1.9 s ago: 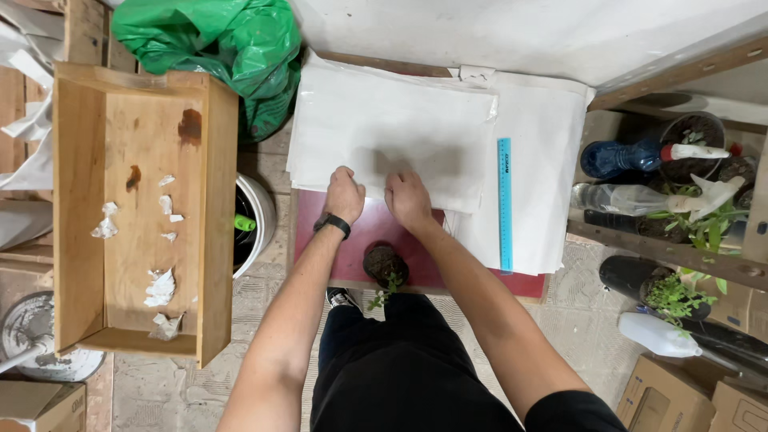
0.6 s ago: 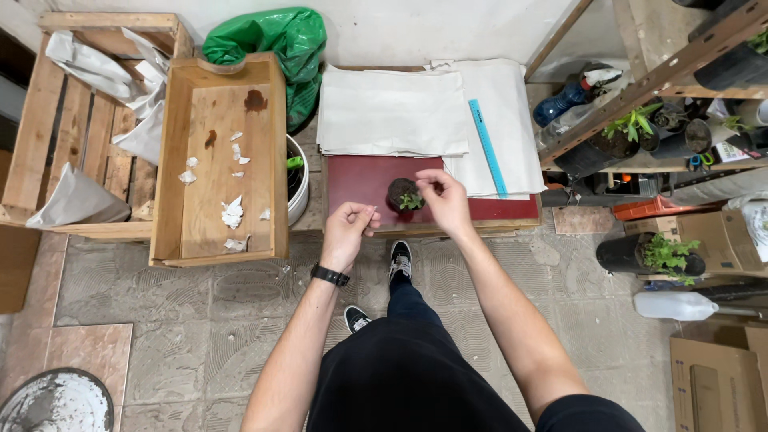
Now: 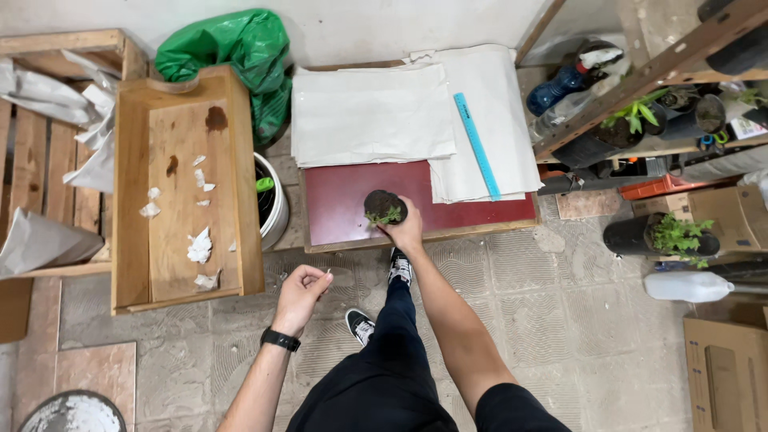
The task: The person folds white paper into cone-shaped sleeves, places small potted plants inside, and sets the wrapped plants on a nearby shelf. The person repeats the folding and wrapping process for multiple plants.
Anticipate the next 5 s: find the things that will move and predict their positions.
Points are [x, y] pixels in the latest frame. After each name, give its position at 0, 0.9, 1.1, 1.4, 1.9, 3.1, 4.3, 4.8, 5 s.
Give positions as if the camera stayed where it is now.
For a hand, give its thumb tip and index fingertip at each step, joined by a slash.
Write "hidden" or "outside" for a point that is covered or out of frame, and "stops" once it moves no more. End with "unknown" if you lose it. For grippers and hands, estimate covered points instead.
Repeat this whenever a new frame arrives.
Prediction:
small plant in black pot: [384, 209] [543, 211] [578, 189] [613, 140] [593, 42] outside stops
blue plastic ruler: [476, 145] [476, 145] [476, 145] [476, 145] [476, 145] [475, 138] [411, 204] [404, 198] [474, 144]
left hand: [329, 276]/[324, 275] [480, 217]/[484, 216] [517, 179]/[523, 174] [606, 181]/[593, 134] [632, 64]/[609, 30] [418, 168]/[417, 161] [334, 292]/[335, 284] [347, 282]/[350, 276] [351, 278]/[356, 275]
right hand: [375, 222]/[394, 193] [521, 232]/[555, 204] [562, 214]/[591, 179] [617, 165]/[637, 132] [649, 111]/[656, 74] [483, 179]/[489, 168] [436, 240]/[433, 223] [430, 235]/[425, 219] [481, 189]/[487, 174]

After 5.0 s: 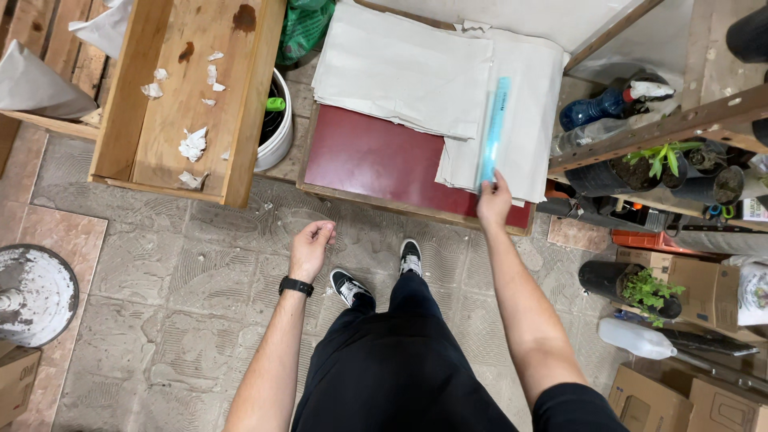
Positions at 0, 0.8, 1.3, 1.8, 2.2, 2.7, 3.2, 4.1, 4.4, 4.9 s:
blue plastic ruler: [494, 134] [513, 138] stops
white paper cone sleeve: [104, 30] [104, 30] [104, 30] [104, 30] [104, 30] [141, 21] [136, 30] outside [307, 32] [399, 153]
left hand: [328, 224]/[334, 223] [317, 247]/[318, 239] [312, 238]/[323, 242] [211, 185]/[203, 174] [188, 126]/[183, 105] [134, 25]/[130, 14] [131, 25]/[131, 26] outside [283, 8]/[283, 2] [388, 147]/[391, 152]
right hand: [485, 181]/[496, 168] [328, 174]/[319, 177] [312, 231]/[304, 232] [322, 153]/[316, 154] [250, 100]/[244, 96] [226, 106]/[225, 101] [233, 106]/[233, 105] [310, 85]/[307, 84] [413, 120]/[408, 115] [442, 152]/[436, 148]

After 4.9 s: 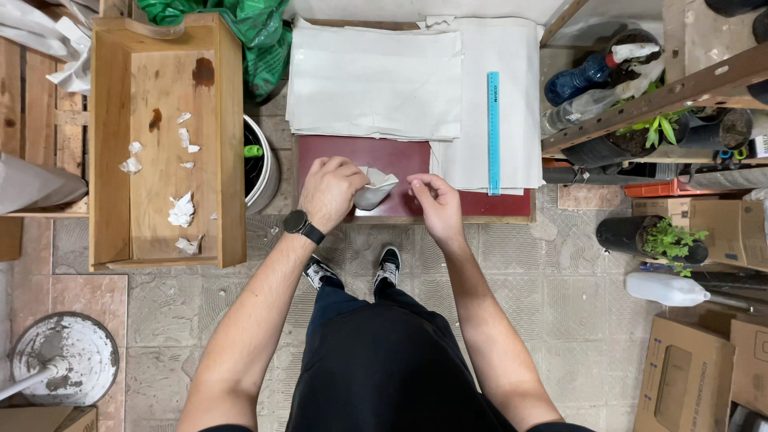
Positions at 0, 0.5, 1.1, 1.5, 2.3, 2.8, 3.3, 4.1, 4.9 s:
blue plastic ruler: [493, 133] [493, 133] [493, 133] [493, 133] [482, 132] [445, 154] [426, 187] [415, 199] [410, 189]
white paper cone sleeve: [373, 188] [360, 190] [364, 191] [363, 193] [356, 193] [372, 194] [363, 192] stops
left hand: [361, 184]/[366, 188] [352, 184]/[364, 173] [350, 175]/[363, 168] [347, 183]/[339, 160] [327, 194]/[317, 175] [370, 170]/[368, 157] [373, 151]/[373, 153] stops
right hand: [415, 181]/[408, 177] [373, 206]/[370, 196] [380, 204]/[377, 192] [457, 182]/[457, 175] [481, 158]/[491, 145] [472, 174]/[471, 162] [455, 204]/[458, 196] [439, 218]/[442, 210] [430, 210]/[433, 202]

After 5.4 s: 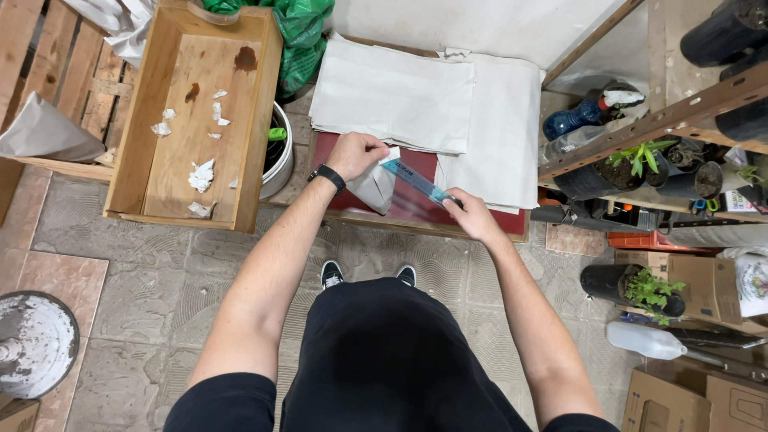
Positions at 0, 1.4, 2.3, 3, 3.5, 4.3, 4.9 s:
blue plastic ruler: [422, 185] [446, 177] [445, 177] [440, 185] [434, 189] [429, 190] [426, 195]
left hand: [387, 152]/[389, 148] [383, 152]/[384, 152] [381, 150]/[381, 149] [375, 149]/[375, 149] stops
right hand: [445, 202]/[440, 198] [455, 179]/[453, 177] [447, 180]/[451, 174] [442, 189]/[451, 187] [435, 192]/[445, 193] [432, 190]/[432, 192] [429, 194]/[430, 203]

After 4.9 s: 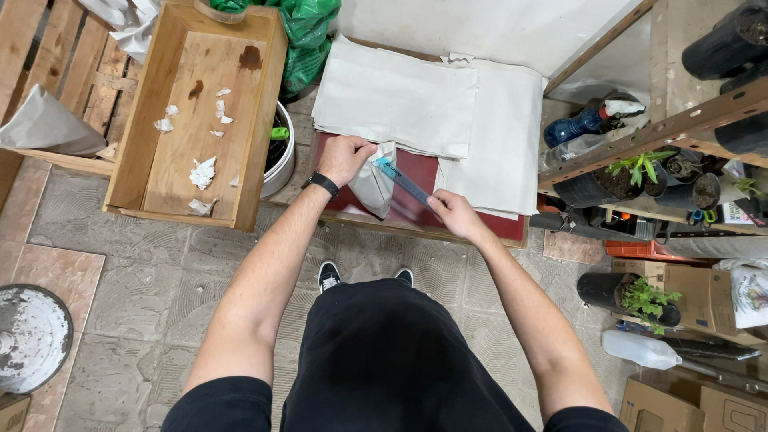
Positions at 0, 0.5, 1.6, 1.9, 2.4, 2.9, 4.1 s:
blue plastic ruler: [426, 198] [431, 196] [441, 187] [441, 187] [442, 167] [450, 161] [434, 174]
right hand: [429, 198]/[429, 207] [429, 201]/[435, 199] [439, 188]/[437, 181] [439, 188]/[437, 182] [433, 172]/[434, 163] [438, 166]/[444, 159] [428, 175]/[429, 169]

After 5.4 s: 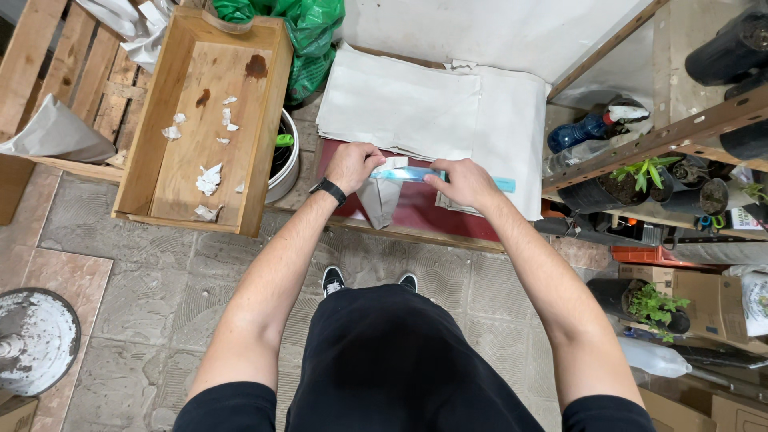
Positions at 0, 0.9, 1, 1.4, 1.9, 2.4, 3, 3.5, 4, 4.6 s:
blue plastic ruler: [442, 178] [443, 183] [447, 177] [442, 185] [444, 182] [497, 165] [490, 170] stops
left hand: [383, 159]/[383, 159] [387, 158]/[385, 160] [387, 159]/[385, 160] [386, 160]/[386, 161] [378, 170]/[381, 164] [373, 166]/[373, 164] [377, 164]/[378, 159] [372, 170]/[374, 152] [369, 167]/[367, 157] [364, 179]/[364, 163]
right hand: [429, 179]/[431, 173] [427, 185]/[431, 177] [430, 180]/[434, 172] [423, 186]/[430, 179] [451, 184]/[447, 194] [484, 170]/[498, 154] [394, 168]/[392, 156] [390, 162]/[391, 154] [400, 169]/[400, 156] [399, 162]/[398, 160]

